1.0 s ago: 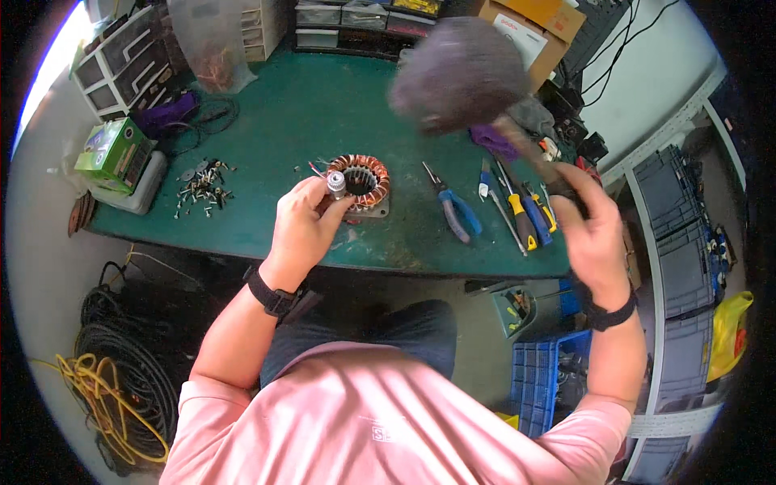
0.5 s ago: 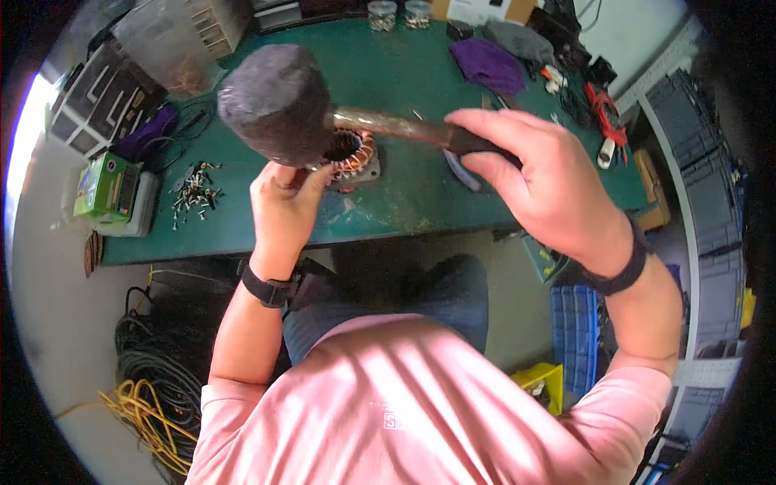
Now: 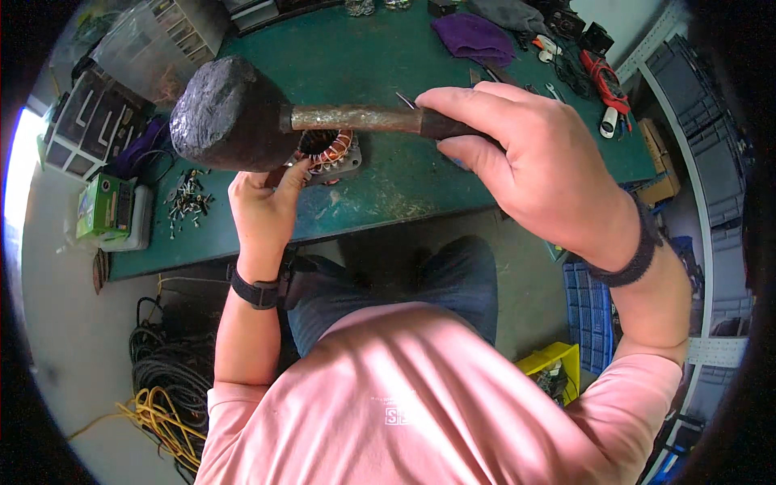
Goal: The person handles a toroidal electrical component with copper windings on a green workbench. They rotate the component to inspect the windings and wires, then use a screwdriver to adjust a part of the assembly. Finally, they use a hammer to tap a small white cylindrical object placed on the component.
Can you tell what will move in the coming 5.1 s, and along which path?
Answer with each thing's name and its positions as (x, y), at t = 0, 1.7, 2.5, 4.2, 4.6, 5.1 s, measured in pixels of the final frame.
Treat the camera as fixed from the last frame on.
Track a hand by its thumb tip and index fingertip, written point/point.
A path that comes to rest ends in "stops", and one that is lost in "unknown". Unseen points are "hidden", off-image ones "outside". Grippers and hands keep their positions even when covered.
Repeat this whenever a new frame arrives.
black rubber mallet with wooden handle: (269, 118) (273, 127) (246, 101) (233, 115) (284, 15) (338, 49)
silver cylindrical metal punch tool: hidden hidden (291, 152) (295, 157) (258, 166) (307, 162)
left hand: (303, 166)/(295, 158) (307, 164)/(301, 158) (311, 159)/(298, 159) (310, 161)/(296, 166) (284, 167)/(281, 162) (326, 170)/(328, 148)
right hand: (458, 144)/(437, 99) (457, 160)/(437, 115) (477, 145)/(444, 85) (467, 137)/(423, 71) (529, 119)/(512, 48) (551, 147)/(538, 92)

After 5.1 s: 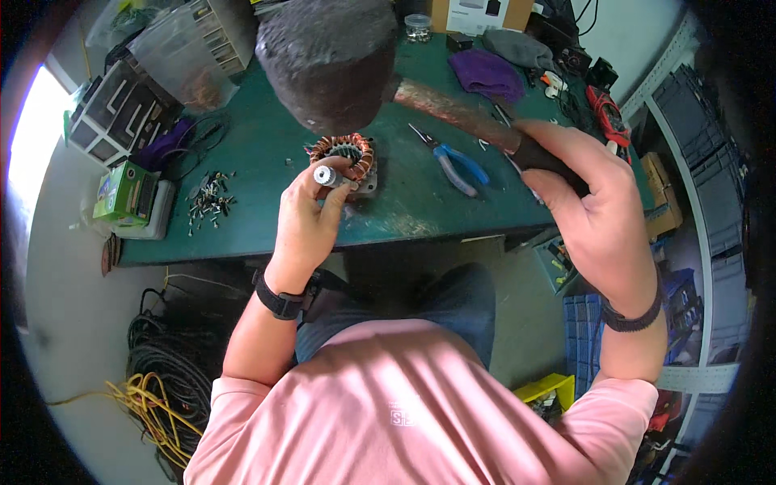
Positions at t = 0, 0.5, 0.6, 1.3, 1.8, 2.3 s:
black rubber mallet with wooden handle: (367, 82) (353, 111) (350, 115) (370, 117) (511, 50) (548, 103)
silver cylindrical metal punch tool: (329, 177) (348, 171) (347, 170) (360, 170) (288, 163) (265, 194)
left hand: (344, 186)/(348, 167) (354, 185)/(355, 171) (351, 186)/(352, 174) (359, 184)/(359, 175) (309, 176)/(309, 166) (269, 209)/(269, 201)
right hand: (538, 174)/(528, 128) (517, 189)/(511, 144) (515, 192)/(509, 148) (518, 199)/(510, 157) (605, 176)/(606, 137) (597, 162)/(602, 143)

